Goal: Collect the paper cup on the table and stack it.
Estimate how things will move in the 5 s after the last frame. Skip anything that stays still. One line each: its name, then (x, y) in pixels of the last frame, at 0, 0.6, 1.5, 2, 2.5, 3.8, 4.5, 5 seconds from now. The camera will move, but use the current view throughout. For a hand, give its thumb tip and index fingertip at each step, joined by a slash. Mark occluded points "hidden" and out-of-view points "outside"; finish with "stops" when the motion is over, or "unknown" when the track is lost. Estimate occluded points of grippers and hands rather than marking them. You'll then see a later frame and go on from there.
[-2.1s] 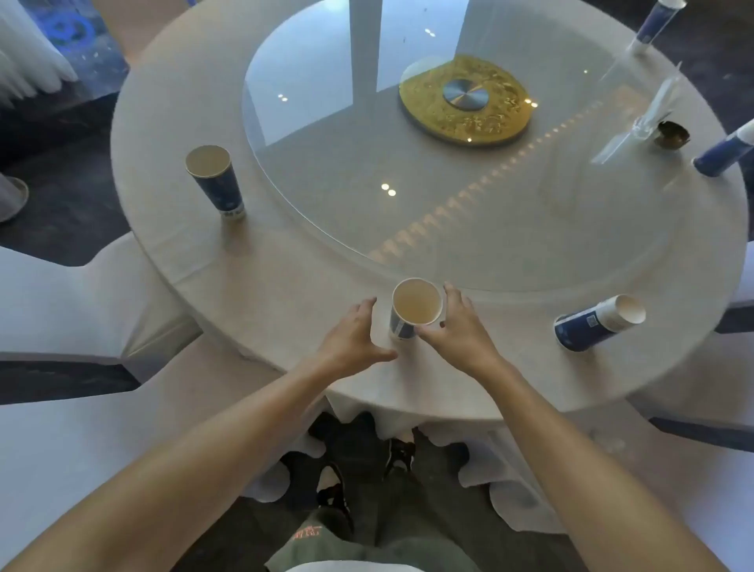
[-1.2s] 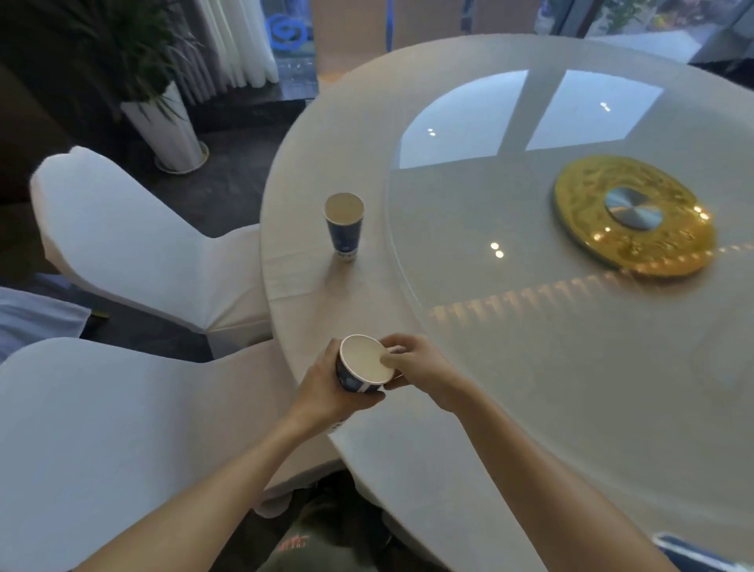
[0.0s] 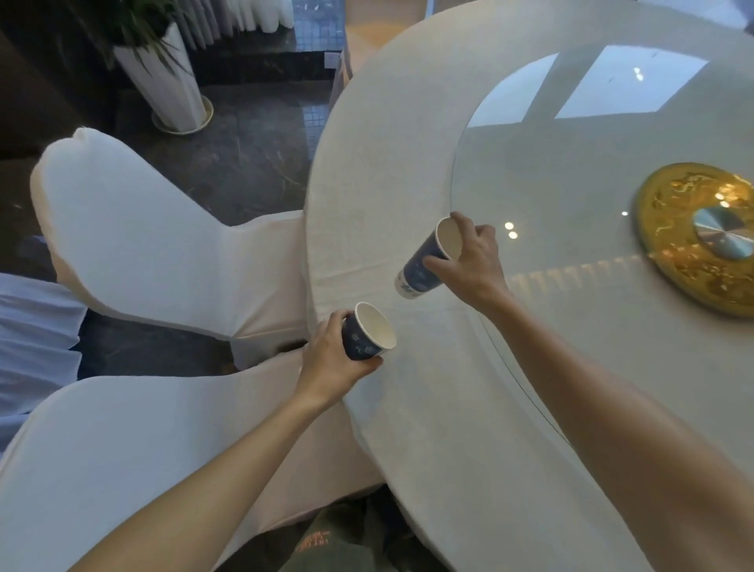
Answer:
blue paper cup: (365, 335) (539, 404) outside outside outside outside outside outside
blue paper cup: (429, 258) (571, 388) outside outside outside outside outside outside
left hand: (384, 362)/(356, 317) (559, 449)/(553, 381) outside outside outside outside outside outside
right hand: (434, 259)/(457, 215) (578, 408)/(610, 363) outside outside outside outside outside outside

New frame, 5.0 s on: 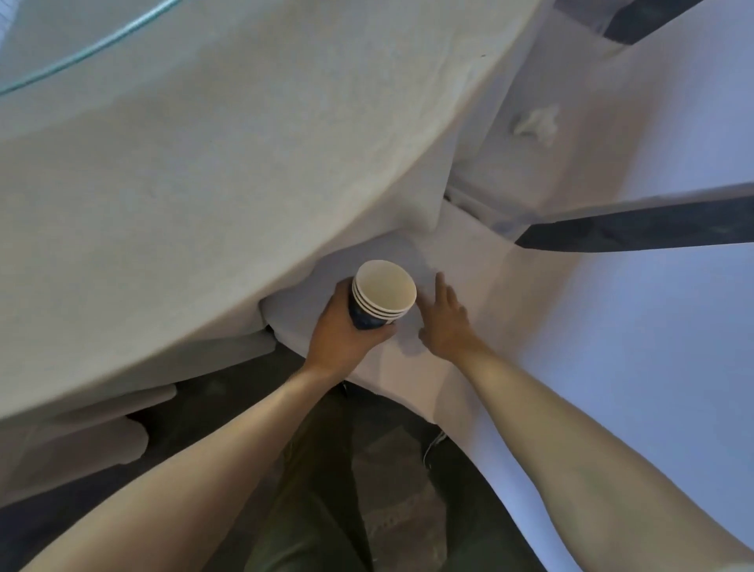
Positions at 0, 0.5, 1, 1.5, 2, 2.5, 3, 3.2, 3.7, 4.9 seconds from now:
blue paper cup: (373, 304) (436, 321) outside outside outside outside (723, 30) (648, 72) (578, 132) outside
blue paper cup: (379, 296) (444, 311) outside outside outside outside (716, 15) (641, 61) (573, 125) outside
blue paper cup: (384, 289) (454, 304) outside outside outside outside outside (645, 46) (574, 116) outside
crumpled white tissue: (458, 281) (505, 259) outside hidden hidden hidden (705, 28) (634, 72) (569, 136) hidden
crumpled white tissue: (537, 123) (537, 123) (537, 123) (537, 123) (537, 123) (537, 123) (537, 123) (537, 123) (537, 123) outside
left hand: (395, 329)/(365, 284) (459, 359)/(423, 290) outside outside outside outside outside/(672, 23) (695, 61)/(603, 71) (619, 125)/(546, 139) outside
right hand: (430, 330)/(421, 291) (516, 270)/(511, 261) outside outside outside outside (702, 10)/outside (627, 70)/(564, 44) (567, 145)/(531, 148) outside

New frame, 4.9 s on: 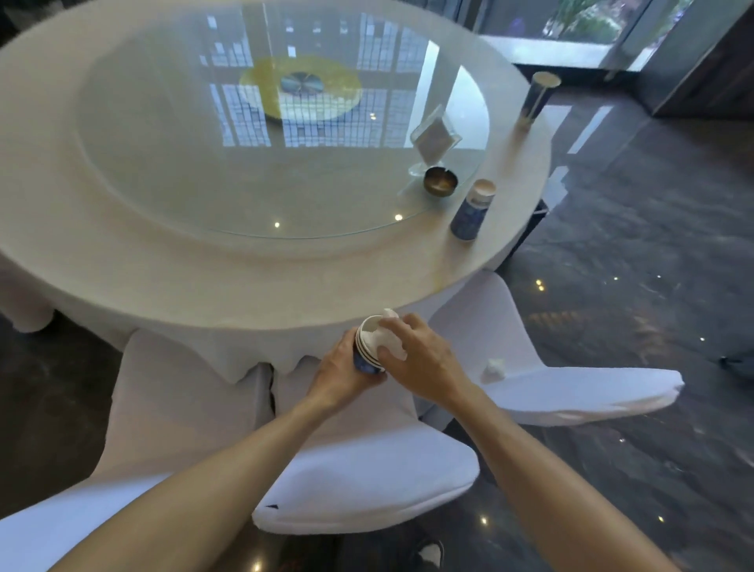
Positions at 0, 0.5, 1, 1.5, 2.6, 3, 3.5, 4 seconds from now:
blue paper cup: (369, 356) (476, 387) (506, 361) (516, 307) (470, 337) (483, 329) (501, 290) (520, 262)
blue paper cup: (370, 349) (481, 379) (509, 353) (519, 301) (471, 332) (484, 324) (501, 283) (521, 254)
blue paper cup: (375, 341) (489, 369) (513, 347) (521, 296) (471, 329) (485, 321) (503, 280) (523, 248)
crumpled white tissue: (384, 337) hidden hidden hidden (474, 330) (488, 321) hidden hidden
crumpled white tissue: (494, 370) (494, 370) (494, 370) (494, 370) (498, 357) (500, 351) (534, 256) (539, 240)
left hand: (387, 372)/(368, 334) (498, 412)/(473, 368) (527, 382)/(497, 343) (532, 324)/(505, 297) (485, 348)/(459, 330) (498, 342)/(472, 321) (516, 304)/(490, 282) (545, 271)/(515, 253)
right hand: (380, 349)/(377, 323) (499, 386)/(494, 402) (554, 330)/(536, 341) (566, 306)/(568, 271) (495, 372)/(476, 352) (508, 353)/(500, 356) (527, 253)/(527, 251) (543, 245)/(536, 230)

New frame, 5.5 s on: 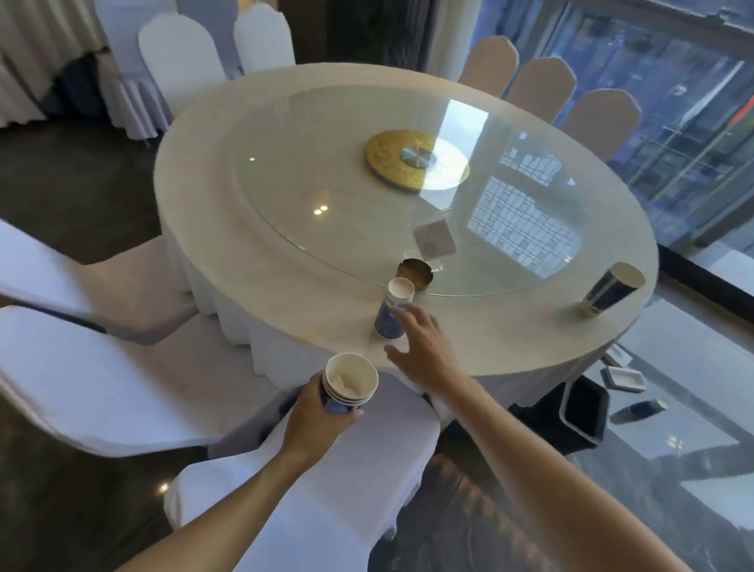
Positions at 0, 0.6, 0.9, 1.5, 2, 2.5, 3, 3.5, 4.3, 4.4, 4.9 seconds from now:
blue paper cup: (344, 393) (352, 378) (376, 337) (444, 275) (479, 279) (502, 315) (552, 324) (551, 315) (545, 271) (552, 266) (633, 253)
blue paper cup: (348, 383) (379, 359) (412, 319) (490, 253) (517, 257) (537, 292) (609, 304) (612, 294) (589, 240) (596, 235) (686, 223)
blue paper cup: (351, 377) (353, 363) (377, 321) (429, 246) (471, 256) (501, 292) (559, 304) (555, 298) (546, 254) (553, 248) (635, 231)
blue paper cup: (395, 308) (392, 323) (427, 320) (520, 338) (515, 322) (533, 333) (592, 336) (596, 324) (581, 267) (588, 262) (675, 254)
blue paper cup: (611, 289) (611, 289) (611, 289) (611, 289) (611, 289) (611, 289) (611, 289) (611, 289) (614, 274) (622, 273) (688, 303)
crumpled white tissue: (344, 384) (369, 365) (399, 322) hidden hidden hidden hidden hidden hidden hidden hidden
left hand: (362, 416)/(340, 382) (407, 377)/(370, 358) (437, 340)/(400, 319) (520, 259)/(474, 251) (534, 283)/(515, 262) (563, 323)/(529, 289) (629, 329)/(605, 302) (631, 316)/(599, 289) (609, 255)/(575, 239) (618, 249)/(584, 234) (712, 236)/(669, 221)
right hand: (388, 346)/(389, 305) (411, 323)/(392, 302) (446, 322)/(448, 306) (540, 358)/(534, 348) (532, 355)/(531, 329) (537, 350)/(536, 324) (640, 286)/(632, 269) (656, 273)/(650, 257) (613, 273)/(625, 254) (623, 271)/(636, 252) (689, 293)/(704, 276)

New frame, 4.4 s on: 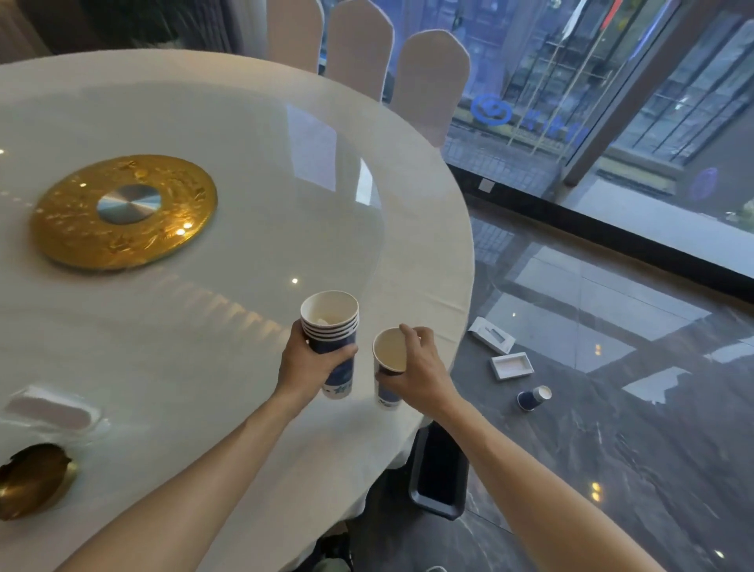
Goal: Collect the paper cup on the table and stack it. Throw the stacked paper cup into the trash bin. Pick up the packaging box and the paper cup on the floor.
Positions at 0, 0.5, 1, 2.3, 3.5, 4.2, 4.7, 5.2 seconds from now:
blue paper cup: (332, 340) (426, 302) (514, 333) (462, 454) (425, 477) stops
blue paper cup: (331, 323) (447, 285) (564, 327) (486, 437) hidden hidden hidden hidden
blue paper cup: (330, 311) (423, 269) (515, 307) (462, 452) (425, 477) stops
blue paper cup: (336, 363) (454, 330) (563, 372) (486, 439) hidden hidden hidden hidden
blue paper cup: (391, 366) (483, 393) (541, 432) (479, 446) hidden hidden hidden hidden
left hand: (360, 348)/(321, 319) (478, 309)/(433, 277) (596, 373)/(545, 321) (478, 433)/(476, 423) (447, 481)/(439, 478) (583, 412)/(552, 380) (681, 349)/(646, 310) (640, 294)/(611, 267)
right hand: (380, 375)/(406, 326) (473, 393)/(503, 343) (532, 424)/(554, 373) (496, 446)/(489, 436) (467, 488)/(458, 488) (598, 428)/(590, 413) (686, 349)/(687, 317) (661, 294)/(667, 276)

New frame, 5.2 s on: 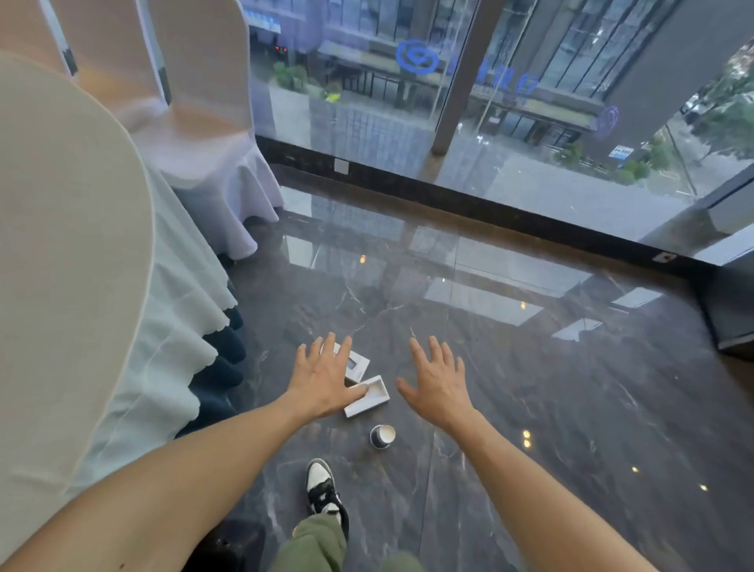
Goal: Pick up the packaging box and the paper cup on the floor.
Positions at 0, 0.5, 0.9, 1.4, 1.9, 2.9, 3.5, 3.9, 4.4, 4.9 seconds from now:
white inner box tray: (368, 396) (368, 396) (368, 396) (363, 395) (354, 391) (337, 375) (348, 372) (349, 373) (349, 375) (346, 368)
blue paper cup: (382, 436) (382, 436) (382, 436) (382, 436) (382, 436) (382, 436) (382, 436) (382, 436) (383, 435) (398, 384)
left hand: (368, 376)/(345, 329) (364, 375)/(342, 335) (361, 385)/(345, 360) (351, 400)/(346, 389) (351, 383)/(348, 382) (341, 359)/(334, 368) (360, 366)/(351, 368) (361, 367)/(353, 369) (361, 370)/(354, 368) (360, 362)/(348, 361)
right hand: (398, 371)/(417, 333) (395, 358)/(406, 325) (381, 375)/(385, 352) (383, 392)/(385, 388) (368, 367)/(367, 370) (350, 378)/(363, 362) (374, 375)/(375, 368) (376, 398)/(388, 405) (374, 427)/(384, 431) (390, 378)/(405, 375)

